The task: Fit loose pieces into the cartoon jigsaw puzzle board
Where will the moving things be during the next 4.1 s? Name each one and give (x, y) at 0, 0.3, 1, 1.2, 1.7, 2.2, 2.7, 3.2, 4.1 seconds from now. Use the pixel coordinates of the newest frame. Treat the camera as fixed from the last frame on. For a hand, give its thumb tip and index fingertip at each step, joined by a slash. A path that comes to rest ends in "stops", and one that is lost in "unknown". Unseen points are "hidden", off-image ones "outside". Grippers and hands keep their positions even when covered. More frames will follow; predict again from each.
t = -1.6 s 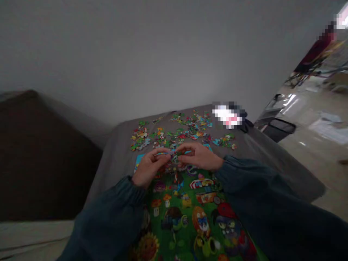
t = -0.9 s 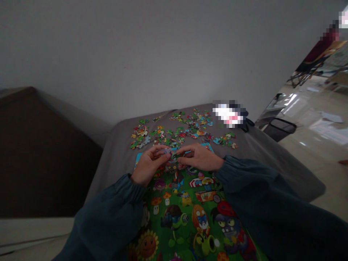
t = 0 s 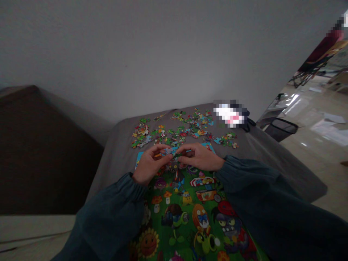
grey-purple puzzle piece: (169, 152) (167, 152) (168, 151) (166, 150) (168, 151) (170, 154) (171, 154) (170, 157) (168, 159)
left hand: (176, 158)/(170, 149) (177, 160)/(171, 150) (174, 153)/(172, 148) (170, 149)/(173, 148) (172, 151)/(174, 150) (173, 153)/(176, 153) (172, 154)/(175, 153) (172, 154)/(176, 155) (179, 165)/(175, 161)
right hand: (177, 160)/(175, 157) (176, 162)/(174, 158) (176, 160)/(175, 160) (176, 160)/(175, 160) (176, 161)/(175, 162) (177, 160)/(175, 161) (177, 162)/(176, 161) (177, 164)/(175, 163) (177, 169)/(177, 167)

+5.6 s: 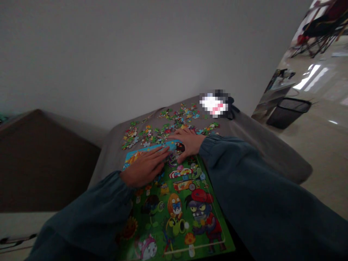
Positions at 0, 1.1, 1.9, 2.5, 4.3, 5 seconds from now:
left hand: (162, 165)/(170, 154) (165, 171)/(173, 161) (162, 171)/(170, 162) (163, 171)/(171, 163) (101, 154)/(105, 155) (113, 153)/(115, 157)
right hand: (177, 163)/(167, 139) (179, 166)/(164, 133) (179, 163)/(164, 134) (179, 164)/(163, 136) (211, 102)/(207, 102) (185, 130)/(185, 123)

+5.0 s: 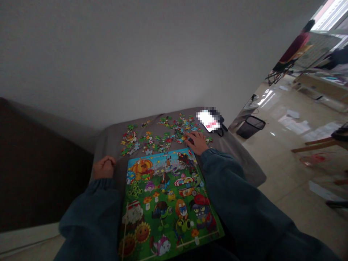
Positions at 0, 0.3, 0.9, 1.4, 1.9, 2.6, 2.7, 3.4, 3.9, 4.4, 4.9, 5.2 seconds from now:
orange and green puzzle piece: (185, 138) (184, 138) hidden hidden hidden (200, 196) (190, 209) (166, 227) (170, 238) (169, 238) (166, 237) (165, 239)
orange and green puzzle piece: (148, 134) (148, 134) (148, 134) hidden hidden (204, 196) (195, 207) (188, 217) (175, 232) (171, 229) (168, 229) (167, 230)
left hand: (111, 159)/(114, 163) (117, 157)/(116, 156) (116, 158)/(118, 159) (119, 157)/(118, 157) (113, 164)/(119, 163) (132, 167)/(134, 166) (153, 194)/(154, 180) (172, 235)/(167, 207) (178, 247)/(176, 230) (172, 244)/(171, 231) (174, 244)/(171, 235) (175, 246)/(171, 244)
right hand: (185, 141)/(185, 133) (187, 139)/(186, 136) (148, 139)/(151, 131) (143, 136)/(146, 133) unknown

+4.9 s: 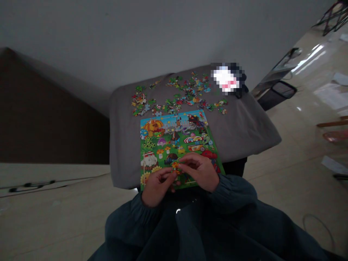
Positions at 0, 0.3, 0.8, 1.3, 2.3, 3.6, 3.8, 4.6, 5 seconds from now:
orange and green puzzle piece: (175, 172) (174, 172) (165, 165) (160, 152) (166, 148) (160, 149) (160, 148) (159, 152) (159, 152)
orange and green puzzle piece: (176, 166) (175, 167) (179, 160) (179, 165) (173, 146) (165, 147) stops
left hand: (180, 174)/(178, 172) (182, 175)/(178, 176) (166, 165)/(164, 165) (159, 153)/(159, 150) (163, 148)/(161, 142) (161, 163)/(163, 152) (161, 162)/(163, 151) (149, 142)/(151, 133) (146, 140)/(148, 133)
right hand: (178, 166)/(179, 163) (177, 168)/(178, 164) (181, 160)/(182, 158) (183, 166)/(181, 163) (177, 149)/(171, 147) (167, 162)/(162, 154) (167, 162)/(162, 152) (218, 132)/(212, 126) (200, 100)/(200, 93)

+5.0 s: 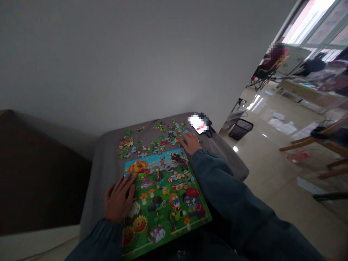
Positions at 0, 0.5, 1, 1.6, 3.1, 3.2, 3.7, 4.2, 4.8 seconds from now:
yellow sunflower puzzle piece: (178, 140) (178, 141) (179, 143) (143, 239) (138, 233) (134, 238) (134, 238) (135, 237) (132, 234)
right hand: (182, 141)/(182, 135) (181, 142)/(181, 139) (179, 143)/(178, 143) (146, 250)/(142, 248) (140, 258)/(135, 242) outside/(129, 248) outside/(128, 248) outside/(128, 248) outside/(127, 246)

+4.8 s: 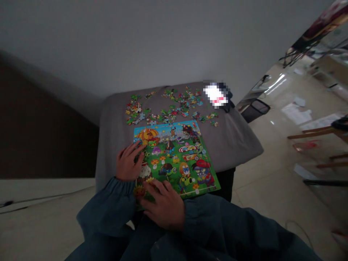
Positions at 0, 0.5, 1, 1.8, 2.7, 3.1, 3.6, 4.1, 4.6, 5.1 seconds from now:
green and yellow puzzle piece: (208, 117) (208, 117) (208, 117) (196, 184) (195, 187) (195, 187) (195, 187) (195, 187) hidden hidden
green patterned puzzle piece: (214, 115) (214, 115) (214, 115) (214, 115) (214, 115) (217, 115) (218, 117) (205, 169) (155, 175) (153, 173)
right hand: (143, 212)/(139, 198) (212, 128)/(209, 122) (211, 118)/(209, 116) (203, 184)/(195, 183) (218, 126)/(216, 120) (214, 116)/(215, 114) (219, 116)/(220, 117) (208, 171)/(205, 170) (159, 194)/(151, 180) (159, 185)/(152, 173)

